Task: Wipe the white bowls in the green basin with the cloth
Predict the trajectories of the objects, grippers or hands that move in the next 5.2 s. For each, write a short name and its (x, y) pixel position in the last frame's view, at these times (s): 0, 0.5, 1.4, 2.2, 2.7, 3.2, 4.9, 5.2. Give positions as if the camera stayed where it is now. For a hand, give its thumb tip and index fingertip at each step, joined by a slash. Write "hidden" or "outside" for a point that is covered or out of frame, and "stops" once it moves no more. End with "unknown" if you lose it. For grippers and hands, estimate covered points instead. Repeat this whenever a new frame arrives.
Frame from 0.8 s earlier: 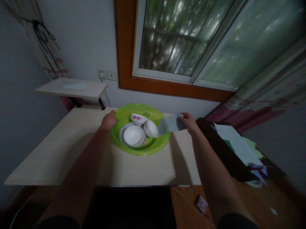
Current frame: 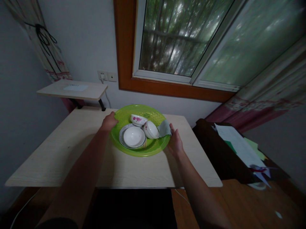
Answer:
grey-green cloth: (165, 128) (165, 129) (165, 127) (162, 122) (162, 122) (162, 124) (166, 132) (165, 129)
right hand: (175, 127)/(168, 123) (170, 120)/(164, 120) (174, 131)/(169, 129) (172, 123)/(167, 123) (164, 120)/(167, 120) (159, 117)/(163, 118) (164, 131)/(162, 131) (164, 126)/(162, 125)

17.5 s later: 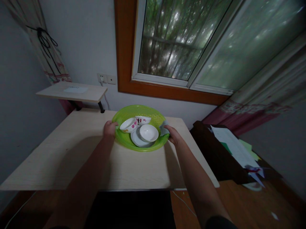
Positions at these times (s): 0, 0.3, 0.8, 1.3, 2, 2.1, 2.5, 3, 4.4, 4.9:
grey-green cloth: (164, 129) (164, 132) (163, 136) (164, 130) (165, 128) (164, 127) (164, 128) (165, 130) (167, 133) (169, 133)
right hand: (163, 127)/(160, 125) (162, 130)/(161, 129) (162, 131)/(161, 131) (162, 127)/(160, 126) (162, 126)/(161, 125) (162, 123)/(161, 122) (166, 124)/(164, 124) (166, 123)/(161, 124) (169, 124)/(159, 126) (170, 125)/(160, 125)

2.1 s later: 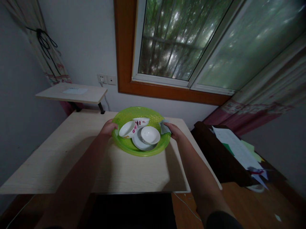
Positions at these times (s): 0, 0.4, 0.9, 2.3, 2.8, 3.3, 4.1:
grey-green cloth: (165, 128) (165, 129) (166, 131) (168, 134) (170, 134) (171, 133) (171, 131)
right hand: (163, 124)/(161, 124) (167, 125)/(164, 125) (166, 124)/(162, 125) (170, 125)/(160, 128) (171, 126)/(161, 127) (174, 127)/(164, 125) (173, 125)/(162, 123)

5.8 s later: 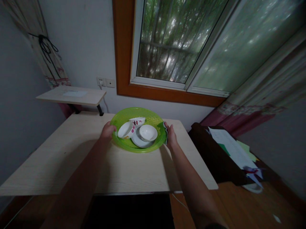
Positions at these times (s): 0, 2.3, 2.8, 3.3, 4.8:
grey-green cloth: (165, 133) (164, 136) (165, 135) (165, 135) (168, 141)
left hand: (117, 128)/(116, 124) (121, 135)/(118, 130) (117, 134)/(113, 127) (119, 135)/(117, 130) (120, 136)/(118, 131)
right hand: (170, 124)/(163, 122) (168, 128)/(164, 125) (169, 127)/(164, 125) (170, 130)/(165, 126) (176, 131)/(168, 127)

